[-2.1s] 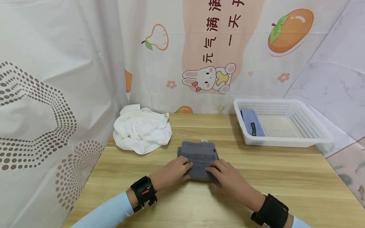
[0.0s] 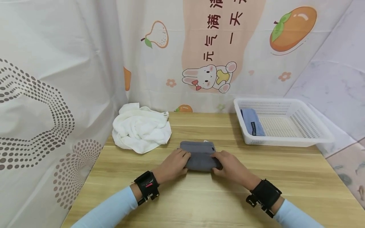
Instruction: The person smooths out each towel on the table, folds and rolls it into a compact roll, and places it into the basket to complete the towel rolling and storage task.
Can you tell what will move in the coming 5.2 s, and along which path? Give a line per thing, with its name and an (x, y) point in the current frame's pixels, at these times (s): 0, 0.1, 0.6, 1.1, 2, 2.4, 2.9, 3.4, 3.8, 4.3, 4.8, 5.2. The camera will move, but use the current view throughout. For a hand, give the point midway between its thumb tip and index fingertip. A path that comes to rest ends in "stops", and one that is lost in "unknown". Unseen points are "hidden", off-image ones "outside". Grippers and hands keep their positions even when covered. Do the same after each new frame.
gray towel: (200, 156) (200, 156) (200, 161) (200, 161) (199, 161) (201, 159) (202, 159) (202, 163) (200, 162) (200, 160) (200, 161) (202, 165)
left hand: (192, 164) (192, 165) (193, 165) (193, 164) (195, 165) (195, 162) (196, 156) (195, 161) (194, 163) stops

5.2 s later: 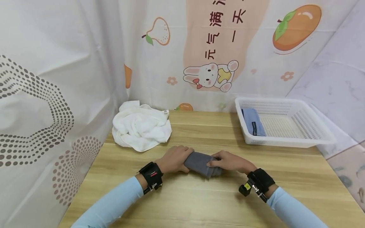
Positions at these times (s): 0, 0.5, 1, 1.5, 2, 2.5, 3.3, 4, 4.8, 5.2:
gray towel: (201, 164) (195, 162) (194, 162) (202, 164) (229, 135) (260, 120) (261, 115) (260, 113) (260, 113) (263, 111)
left hand: (195, 163) (195, 164) (194, 164) (180, 163) (216, 155) (253, 144) (258, 140) stops
right hand: (213, 168) (199, 164) (201, 165) (214, 169) (240, 145) (271, 130) (270, 126) (269, 123) (270, 123) (272, 122)

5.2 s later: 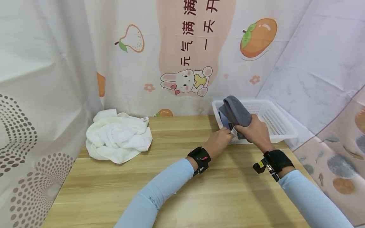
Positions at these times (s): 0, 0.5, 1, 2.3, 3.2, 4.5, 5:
gray towel: (237, 113) (242, 113) (242, 113) (247, 111) (248, 110) (246, 114) (247, 114)
right hand: (246, 123) (250, 125) (250, 123) (254, 120) (256, 119) (257, 122) (254, 127)

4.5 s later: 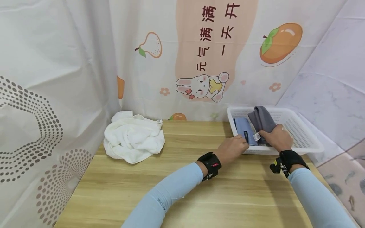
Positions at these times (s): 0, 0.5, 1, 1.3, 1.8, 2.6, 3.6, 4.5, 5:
gray towel: (263, 122) (265, 122) (264, 124) (264, 125) (262, 126) (260, 127) (260, 128) (258, 131) (258, 131)
left hand: (251, 148) (251, 148) (250, 148) (250, 148) (250, 148) (250, 148) (250, 148) (207, 147) (132, 139)
right hand: (275, 131) (271, 137) (274, 133) (276, 129) (276, 129) (270, 134) (268, 135) (261, 140) (222, 154)

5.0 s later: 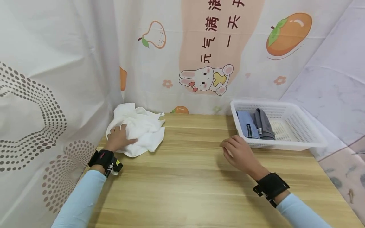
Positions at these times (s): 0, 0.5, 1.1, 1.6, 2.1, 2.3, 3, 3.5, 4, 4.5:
white towel: (137, 130) (178, 161) (177, 164) (181, 140) (190, 148) (191, 150) (185, 140) (187, 159) (188, 174) (188, 176)
left hand: (135, 132) (170, 161) (171, 146) (141, 126) (144, 128) (190, 155) (136, 138) (150, 142) (133, 147) (125, 143)
right hand: (226, 148) (197, 149) (200, 147) (227, 108) (227, 118) (214, 126) (230, 145) (224, 160) (241, 165) (243, 153)

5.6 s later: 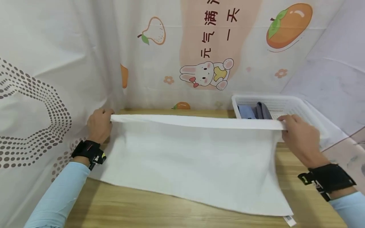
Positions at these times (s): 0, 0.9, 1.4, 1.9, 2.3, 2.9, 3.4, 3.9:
white towel: (194, 158) (192, 164) (194, 169) (194, 169) (195, 162) (193, 162) (193, 162) (208, 165)
left hand: (113, 116) (103, 166) (113, 156) (111, 139) (113, 132) (113, 138) (118, 136) (177, 141)
right hand: (286, 126) (293, 186) (280, 180) (283, 162) (284, 153) (279, 154) (252, 159) (199, 156)

